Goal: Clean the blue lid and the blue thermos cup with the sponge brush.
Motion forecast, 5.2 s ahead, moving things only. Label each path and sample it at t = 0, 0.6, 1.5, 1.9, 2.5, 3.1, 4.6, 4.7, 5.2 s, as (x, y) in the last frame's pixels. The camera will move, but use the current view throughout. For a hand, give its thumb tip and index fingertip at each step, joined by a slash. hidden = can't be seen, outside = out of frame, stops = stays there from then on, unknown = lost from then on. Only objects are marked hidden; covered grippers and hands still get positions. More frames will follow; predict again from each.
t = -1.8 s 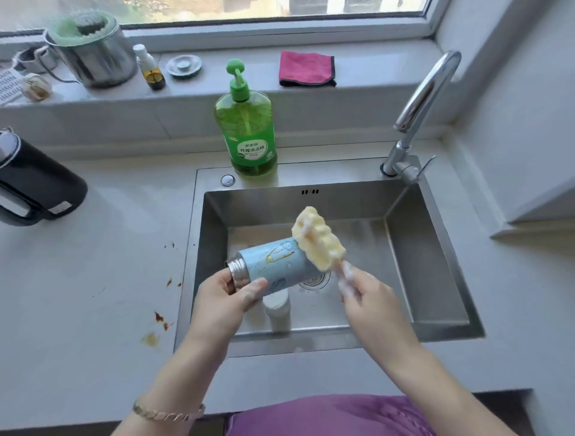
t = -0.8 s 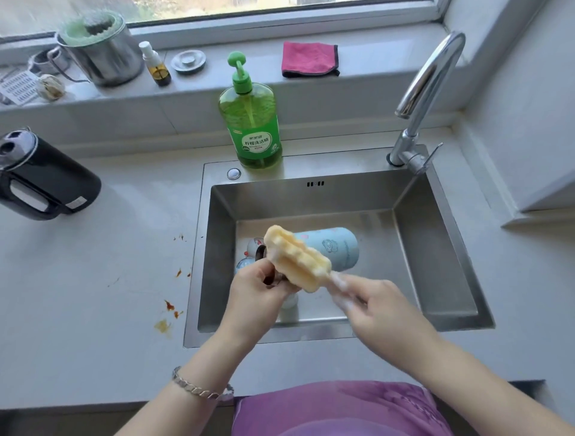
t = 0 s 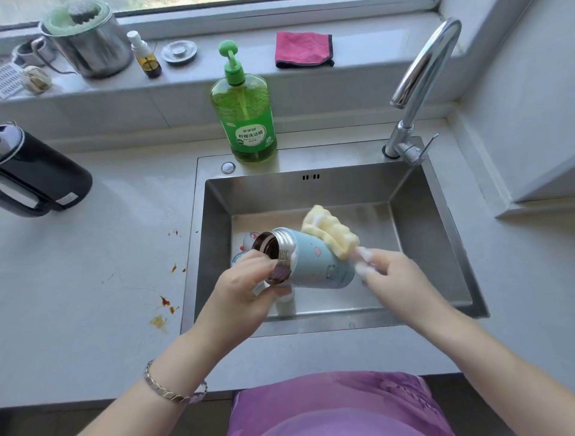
blue thermos cup: (305, 259) (305, 249) (304, 260) (302, 254) (309, 280) (311, 271) (314, 268) (314, 269) (292, 259)
yellow sponge brush with blue handle: (346, 245) (376, 263) (380, 241) (334, 257) (327, 264) (336, 266) (374, 233) (367, 232) (330, 271)
left hand: (288, 283)/(281, 282) (282, 281)/(283, 268) (271, 259)/(287, 265) (280, 269)/(295, 265) (292, 288)/(300, 302) (277, 260)/(286, 275) (288, 264)/(264, 236) (325, 297)/(300, 228) (313, 286)/(301, 233)
right hand: (356, 261)/(345, 272) (374, 256)/(361, 263) (381, 256)/(373, 253) (340, 270)/(333, 269) (335, 279)/(330, 284) (346, 277)/(344, 297) (348, 256)/(349, 256) (339, 259)/(344, 255) (342, 280)/(331, 283)

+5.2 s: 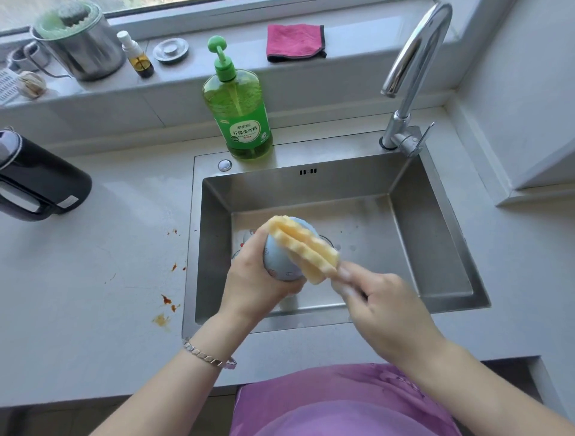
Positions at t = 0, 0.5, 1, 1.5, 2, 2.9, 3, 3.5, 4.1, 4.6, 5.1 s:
blue thermos cup: (286, 253) (293, 241) (290, 256) (291, 251) (281, 242) (317, 288) (313, 281) (296, 256) (286, 253) (282, 249) (276, 268)
yellow sponge brush with blue handle: (323, 264) (337, 248) (328, 257) (332, 245) (359, 237) (361, 216) (367, 211) (346, 249) (351, 233) (352, 251) (356, 276)
left hand: (308, 280)/(293, 227) (310, 270)/(295, 215) (310, 284)/(295, 229) (307, 280)/(291, 222) (299, 233)/(274, 211) (338, 315)/(329, 261) (331, 301)/(319, 259) (308, 275)/(298, 220) (277, 271)/(283, 222) (291, 276)/(283, 215) (276, 291)/(288, 236)
right hand: (335, 273)/(325, 277) (344, 260)/(332, 268) (336, 263)/(322, 275) (336, 255)/(324, 269) (350, 247)/(340, 253) (334, 259)/(329, 238) (343, 247)/(342, 230) (350, 257)/(359, 280) (355, 240)/(367, 270) (357, 253)/(378, 282) (365, 275)/(378, 298)

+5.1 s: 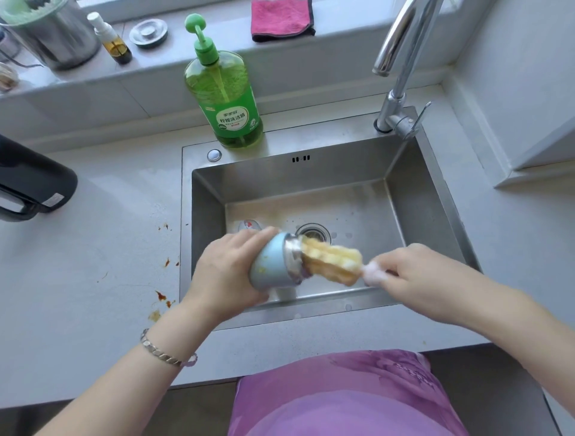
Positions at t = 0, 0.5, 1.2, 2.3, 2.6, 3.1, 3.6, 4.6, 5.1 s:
blue thermos cup: (268, 263) (267, 275) (269, 271) (280, 277) (263, 266) (283, 266) (285, 266) (293, 280) (280, 268)
yellow sponge brush with blue handle: (350, 268) (330, 280) (326, 267) (330, 271) (300, 253) (307, 257) (305, 252) (317, 270) (311, 258)
left hand: (269, 286)/(279, 229) (261, 302)/(276, 244) (266, 301)/(276, 240) (285, 300)/(283, 249) (275, 292)/(260, 239) (311, 290)/(294, 236) (304, 294)/(293, 240) (310, 305)/(308, 254) (297, 297)/(292, 243)
right hand: (359, 267)/(373, 289) (330, 270)/(345, 283) (331, 268)/(353, 290) (372, 295)/(343, 272) (383, 268)/(366, 234) (360, 179)/(330, 232) (348, 207)/(322, 238) (327, 241)/(316, 272) (356, 221)/(342, 253)

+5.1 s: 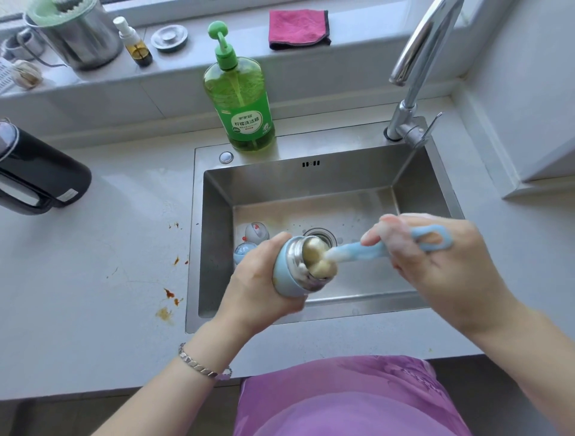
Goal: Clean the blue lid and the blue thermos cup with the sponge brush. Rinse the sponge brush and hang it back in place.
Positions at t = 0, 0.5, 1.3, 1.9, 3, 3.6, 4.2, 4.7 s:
blue thermos cup: (293, 268) (286, 255) (274, 261) (278, 269) (306, 229) (325, 182) (331, 177) (328, 183)
yellow sponge brush with blue handle: (330, 257) (321, 255) (317, 258) (318, 253) (361, 232) (431, 124) (451, 116) (453, 120)
chrome faucet lever: (432, 125) (432, 125) (432, 125) (432, 125) (432, 125) (440, 107) (445, 120) (446, 124)
left hand: (309, 297)/(306, 243) (297, 275)/(292, 223) (292, 285)/(280, 233) (290, 296)/(284, 241) (305, 257)/(322, 205) (331, 204)/(323, 169) (341, 199)/(331, 160) (341, 206)/(329, 164)
right hand: (376, 222)/(359, 253) (379, 215)/(364, 254) (385, 240)/(355, 260) (386, 200)/(370, 237) (359, 237)/(345, 227) (423, 124)/(429, 122) (448, 118)/(444, 122) (447, 123)/(447, 130)

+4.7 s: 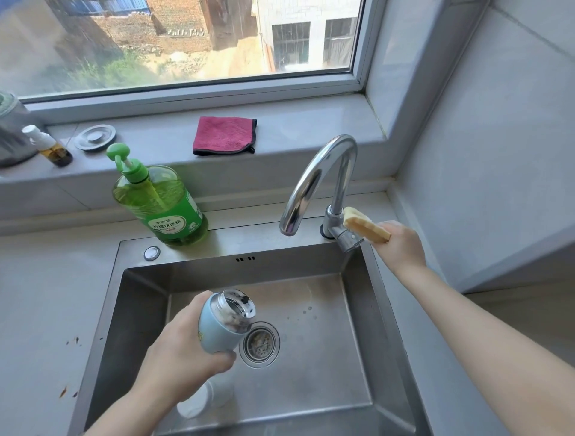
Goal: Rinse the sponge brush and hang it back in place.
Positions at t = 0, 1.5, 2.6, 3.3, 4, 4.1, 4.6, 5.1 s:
blue thermos cup: (220, 327) (146, 386) (145, 393) (153, 390) (146, 393) (144, 395) (151, 395) (146, 398)
yellow sponge brush with blue handle: (377, 231) (272, 291) (275, 306) (274, 305) (280, 308) (281, 309) (272, 308) (275, 310)
left hand: (233, 357)/(224, 303) (169, 405)/(153, 350) (165, 414)/(149, 353) (169, 414)/(155, 351) (167, 416)/(150, 361) (168, 415)/(149, 363) (169, 419)/(153, 357) (166, 420)/(152, 364)
right hand: (371, 234)/(373, 240) (252, 277)/(246, 276) (250, 284)/(246, 272) (259, 266)/(263, 284) (264, 267)/(250, 270) (257, 263)/(249, 276) (252, 262)/(258, 288) (262, 292)/(249, 291)

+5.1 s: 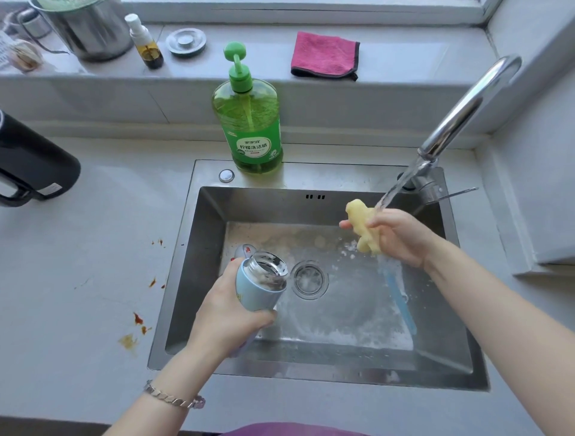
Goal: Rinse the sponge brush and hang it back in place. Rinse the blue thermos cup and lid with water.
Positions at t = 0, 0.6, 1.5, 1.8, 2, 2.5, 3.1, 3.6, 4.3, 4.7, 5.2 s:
blue thermos cup: (258, 292) (256, 293) (266, 301) (266, 299) (268, 298) (323, 244) hidden hidden outside (357, 233) (375, 232)
yellow sponge brush with blue handle: (370, 241) (367, 235) (422, 279) (419, 284) (430, 300) (493, 251) hidden hidden hidden hidden hidden
left hand: (275, 313)/(263, 265) (272, 314)/(264, 268) (280, 322)/(274, 277) (279, 322)/(270, 275) (283, 322)/(273, 270) (334, 283)/(338, 218) unknown
right hand: (359, 223)/(345, 220) (356, 189)/(343, 194) (395, 247)/(404, 263) (398, 251)/(400, 272) (419, 288)/(420, 285) (493, 258)/(476, 229) unknown

